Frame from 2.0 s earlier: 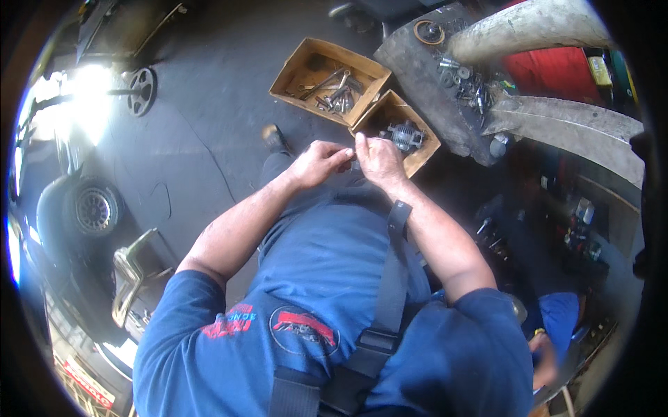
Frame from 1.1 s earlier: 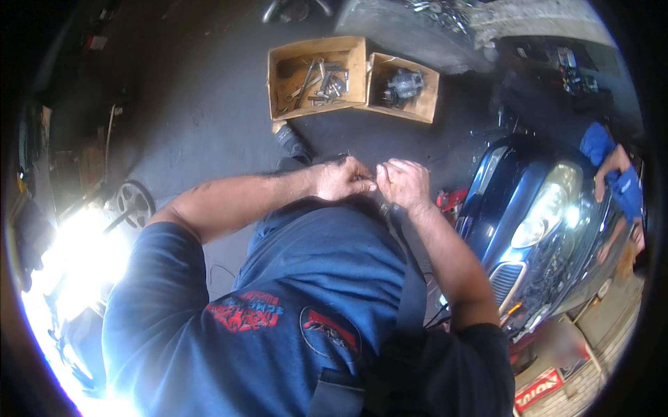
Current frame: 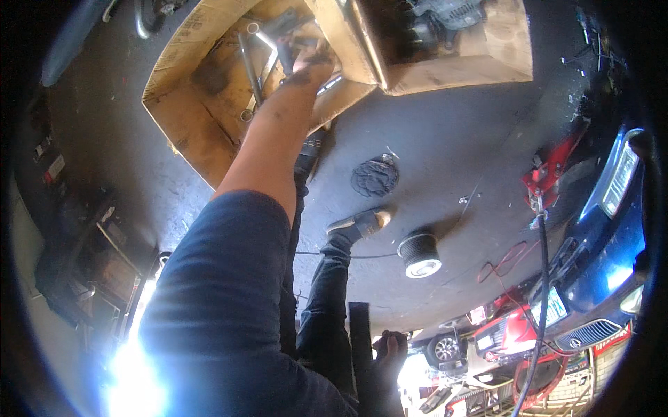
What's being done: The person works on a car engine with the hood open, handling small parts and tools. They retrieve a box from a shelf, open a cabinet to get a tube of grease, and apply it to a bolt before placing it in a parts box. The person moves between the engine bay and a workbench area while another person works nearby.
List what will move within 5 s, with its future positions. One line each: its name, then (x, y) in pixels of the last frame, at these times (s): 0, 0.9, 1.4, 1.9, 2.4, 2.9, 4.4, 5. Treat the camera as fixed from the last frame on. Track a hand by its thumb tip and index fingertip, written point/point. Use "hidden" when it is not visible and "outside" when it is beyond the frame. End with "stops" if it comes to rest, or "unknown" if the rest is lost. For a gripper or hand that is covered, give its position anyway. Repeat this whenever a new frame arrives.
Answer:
long silver box-end wrench: (252, 73) outside hidden outside hidden (136, 151) hidden hidden
small metal socket: hidden outside hidden outside hidden hidden (402, 412) (446, 393)
right hand: (387, 340)/(389, 336) (469, 415)/(464, 401) unknown

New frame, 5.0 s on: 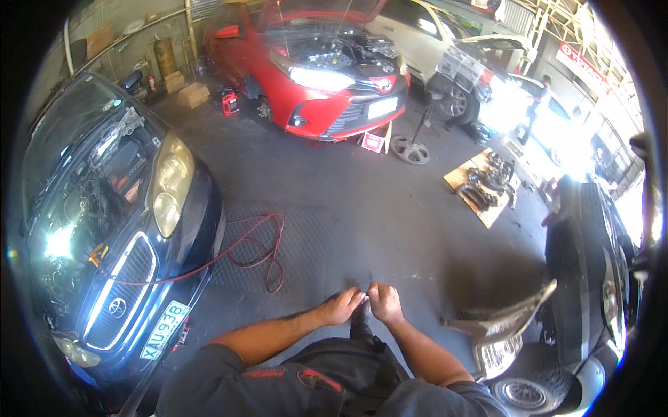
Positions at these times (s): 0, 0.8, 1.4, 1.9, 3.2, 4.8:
small metal socket: (364, 297) (320, 126) (272, 68) (273, 48) (276, 49) hidden
small metal bolt: hidden (324, 125) (339, 89) (319, 67) (313, 62) hidden
left hand: (362, 294)/(360, 300) (315, 122)/(319, 130) (275, 65)/(273, 68) (273, 47)/(273, 47) (279, 48)/(279, 49) (247, 162)/(239, 169)
right hand: (370, 288)/(372, 294) (322, 118)/(318, 120) (338, 84)/(337, 87) (319, 66)/(319, 69) (312, 61)/(314, 63) (241, 148)/(245, 151)

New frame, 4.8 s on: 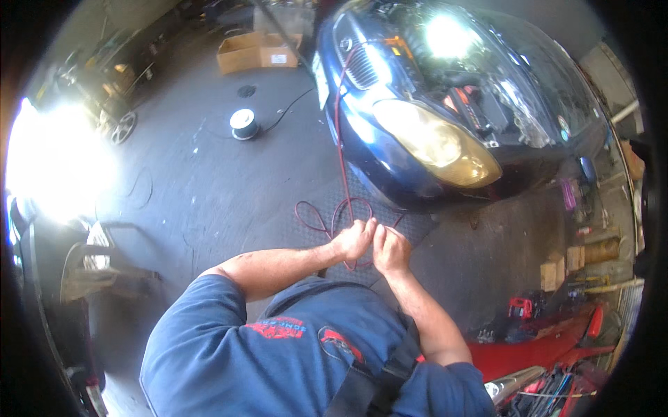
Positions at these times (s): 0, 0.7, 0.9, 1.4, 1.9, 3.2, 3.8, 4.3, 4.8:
small metal socket: hidden hidden hidden (221, 333) (127, 272) (94, 123) (104, 143) (139, 63) (163, 51)
small metal bolt: hidden hidden hidden (227, 338) (128, 270) (200, 85) (172, 58) (182, 48) (198, 64)
left hand: (369, 237)/(371, 223) (353, 271)/(353, 256) (365, 278)/(361, 283) (209, 336)/(218, 319) (130, 274)/(130, 263) (94, 119)/(94, 125) (108, 138)/(109, 144) (141, 61)/(141, 64) (164, 50)/(164, 54)
right hand: (378, 228)/(377, 235) (362, 272)/(361, 274) (375, 284)/(369, 289) (225, 347)/(217, 335) (130, 277)/(129, 265) (198, 84)/(203, 87) (171, 56)/(176, 58) (180, 47)/(183, 51) (197, 61)/(198, 67)

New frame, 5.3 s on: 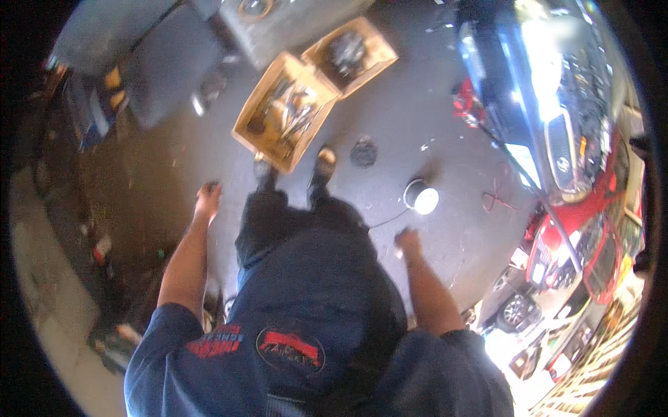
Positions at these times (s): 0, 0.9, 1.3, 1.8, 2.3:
small metal socket: (213, 188) (321, 138) (432, 219) (478, 259) (496, 276)
small metal bolt: hidden hidden (400, 280) (462, 291) hidden
left hand: (219, 186)/(215, 183) (322, 139)/(323, 133) (321, 170)/(322, 164) (438, 198)/(433, 189) (495, 280)/(495, 274)
right hand: (396, 236)/(402, 235) (389, 299)/(387, 298) (403, 281)/(401, 280) (463, 294)/(457, 291) (408, 327)/(409, 324)

